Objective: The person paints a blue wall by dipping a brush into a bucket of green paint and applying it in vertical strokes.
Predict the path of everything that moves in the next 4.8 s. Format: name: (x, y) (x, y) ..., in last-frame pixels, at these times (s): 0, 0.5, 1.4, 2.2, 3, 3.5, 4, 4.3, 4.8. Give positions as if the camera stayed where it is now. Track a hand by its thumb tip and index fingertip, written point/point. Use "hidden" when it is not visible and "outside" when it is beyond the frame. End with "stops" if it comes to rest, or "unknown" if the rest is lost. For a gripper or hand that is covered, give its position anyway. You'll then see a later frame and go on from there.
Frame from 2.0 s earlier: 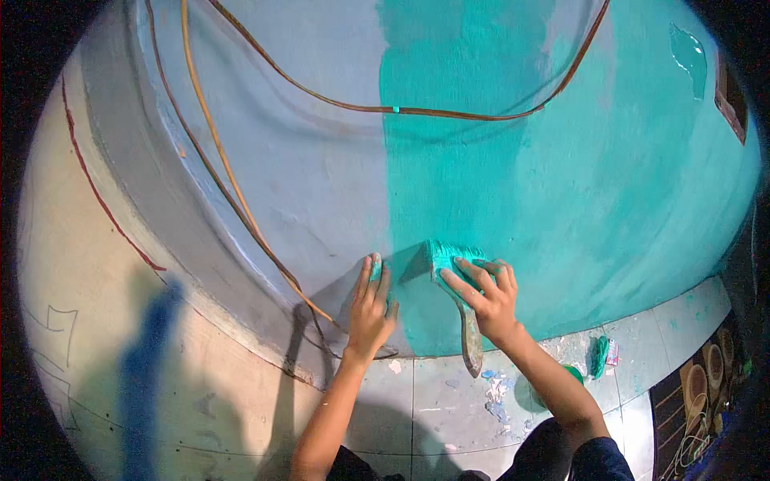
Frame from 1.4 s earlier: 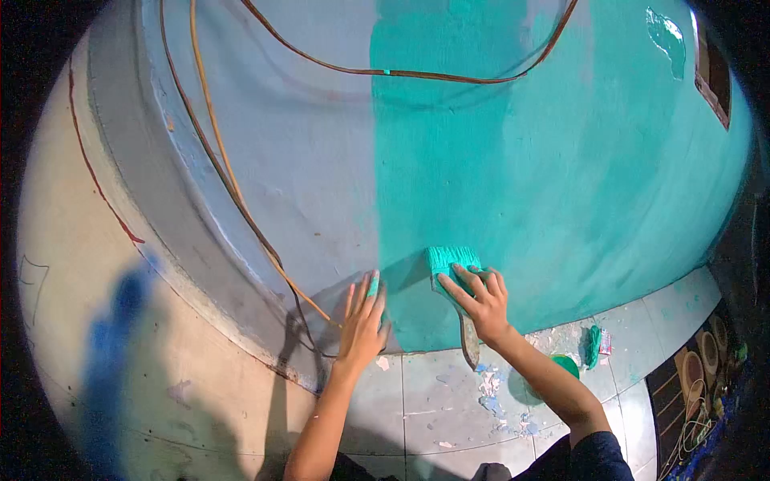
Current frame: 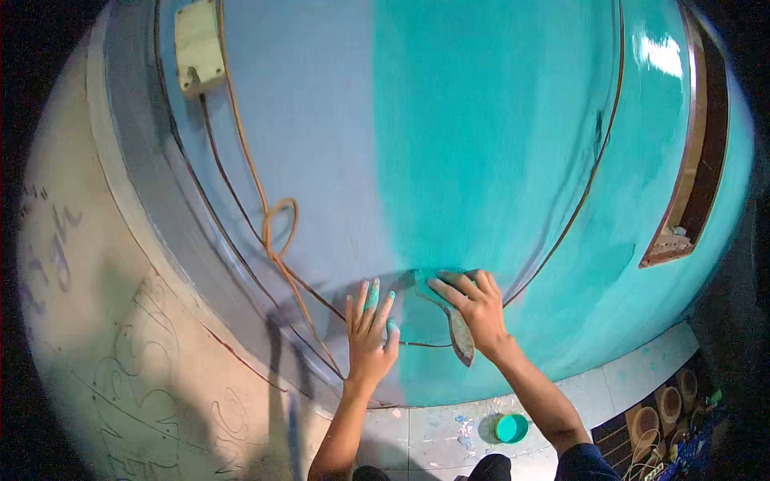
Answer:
wide paintbrush with green-coated bristles: (450, 305) (440, 315) (425, 332) (446, 320) (499, 316) (573, 140) (580, 95) (558, 94) outside
left hand: (389, 322)/(389, 293) (388, 296)/(386, 257) (384, 335)/(390, 303) (388, 340)/(395, 305) (430, 324)/(437, 286) (458, 220)/(468, 172) (466, 141)/(464, 88) (459, 103)/(458, 53) (510, 75)/(506, 24)
right hand: (448, 300)/(432, 277) (442, 320)/(418, 300) (428, 328)/(410, 309) (446, 322)/(431, 298) (498, 318)/(484, 295) (563, 154)/(557, 112) (573, 111)/(554, 62) (552, 105)/(534, 66) outside

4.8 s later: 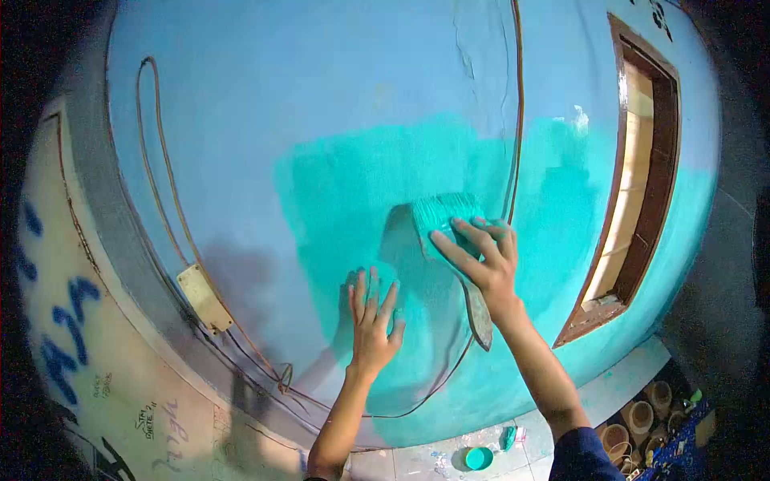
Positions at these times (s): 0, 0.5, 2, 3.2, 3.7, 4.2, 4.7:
wide paintbrush with green-coated bristles: (458, 253) (450, 293) (352, 310) (418, 355) (463, 415) (535, 444) (513, 450)
left hand: (397, 315)/(395, 280) (390, 293)/(380, 259) (319, 339)/(311, 310) (353, 388)/(348, 362) (423, 409)/(424, 383) (510, 454)/(516, 439) (492, 454)/(498, 446)
right hand: (456, 257)/(435, 230) (449, 296)/(429, 277) (352, 313)/(330, 289) (416, 354)/(403, 334) (462, 416)/(448, 402) (532, 448)/(525, 434) (513, 460)/(507, 444)

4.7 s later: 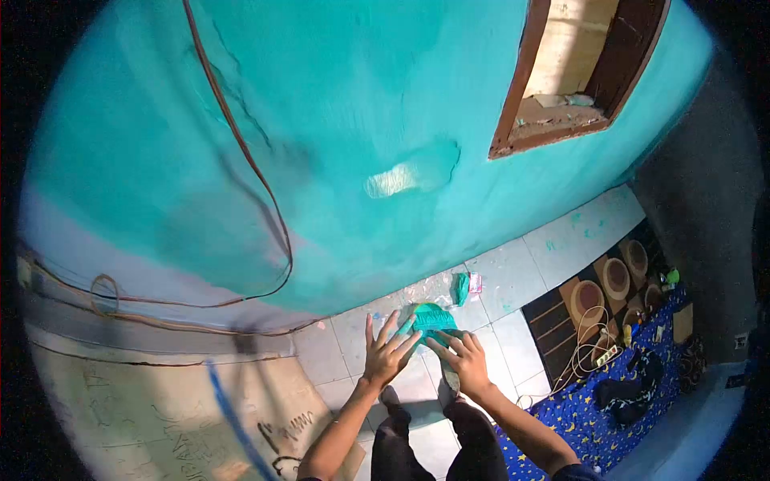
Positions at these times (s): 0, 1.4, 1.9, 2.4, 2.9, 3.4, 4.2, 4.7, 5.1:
wide paintbrush with green-coated bristles: (442, 342) (437, 335) (437, 330) (435, 329) (437, 329) (441, 333) (452, 329) (446, 333) (437, 334)
right hand: (444, 358)/(429, 333) (440, 339)/(430, 334) (441, 335)/(431, 330) (438, 334)/(429, 328) (439, 334)/(429, 329) (443, 338)/(432, 335) (454, 334)/(444, 329) (449, 339)/(437, 334) (442, 339)/(431, 334)

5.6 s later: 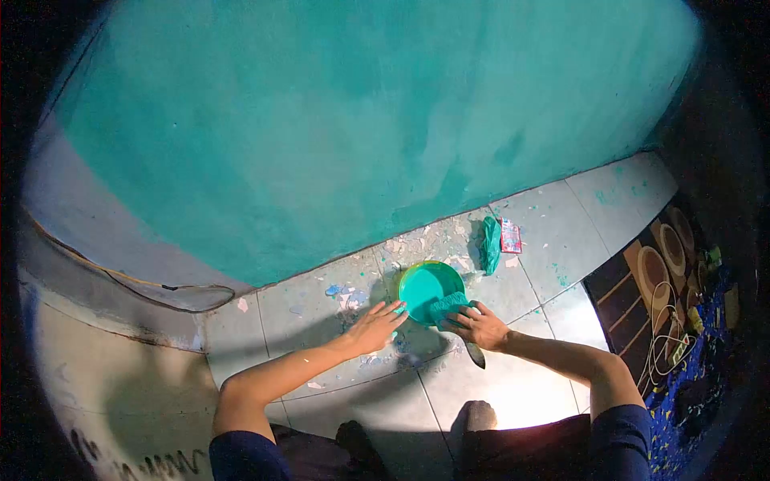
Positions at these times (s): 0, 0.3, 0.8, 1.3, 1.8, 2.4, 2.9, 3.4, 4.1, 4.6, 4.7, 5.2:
wide paintbrush with green-coated bristles: (457, 321) (455, 319) (457, 323) (458, 323) (429, 287) hidden hidden hidden hidden hidden hidden hidden
right hand: (461, 331)/(441, 320) (458, 329)/(438, 317) (461, 331)/(441, 320) (462, 331)/(442, 321) (432, 298)/(407, 280) unknown

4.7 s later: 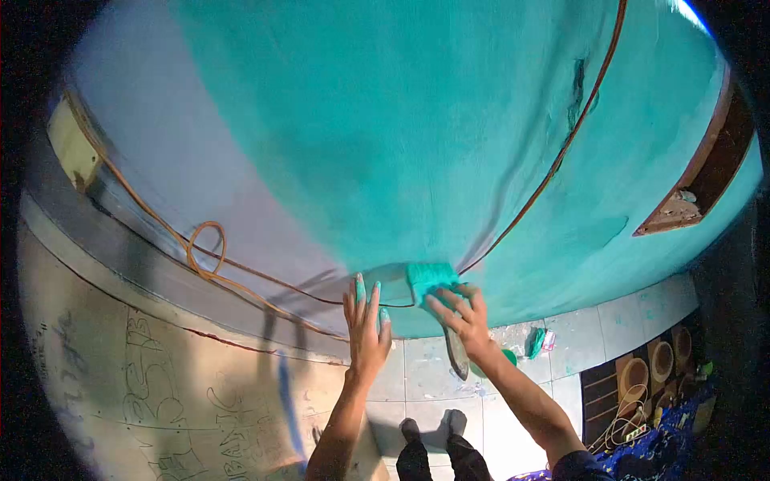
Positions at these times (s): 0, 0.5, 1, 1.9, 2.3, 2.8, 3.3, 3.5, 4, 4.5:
wide paintbrush with green-coated bristles: (442, 307) (416, 317) (404, 320) (491, 266) (521, 178) (476, 278) (481, 230) (480, 249) (485, 216) (489, 210)
right hand: (438, 314)/(426, 294) (420, 322)/(402, 304) (409, 322)/(392, 303) (481, 266)/(474, 242) (502, 198)/(494, 176) (478, 281)/(458, 254) (483, 239)/(458, 204) (487, 253)/(456, 223) (481, 225)/(459, 188) (484, 223)/(457, 189)

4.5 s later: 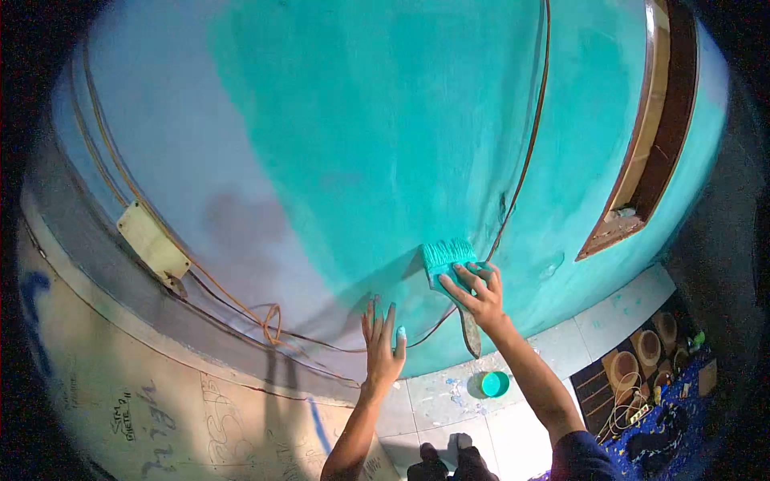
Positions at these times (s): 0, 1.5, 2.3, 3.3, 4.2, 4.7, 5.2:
wide paintbrush with green-coated bristles: (456, 283) (453, 308) (442, 327) (426, 342) (415, 343) (434, 338) (452, 333)
left hand: (401, 330)/(391, 303) (411, 331)/(406, 308) (406, 340)/(399, 317) (387, 346)/(381, 324) (374, 350)/(366, 327) (399, 343)/(396, 320) (411, 336)/(409, 315)
right hand: (454, 289)/(438, 276) (448, 308)/(442, 299) (438, 329)/(432, 316) (426, 341)/(410, 330) (418, 345)/(403, 337) (435, 340)/(425, 327) (447, 331)/(441, 316)

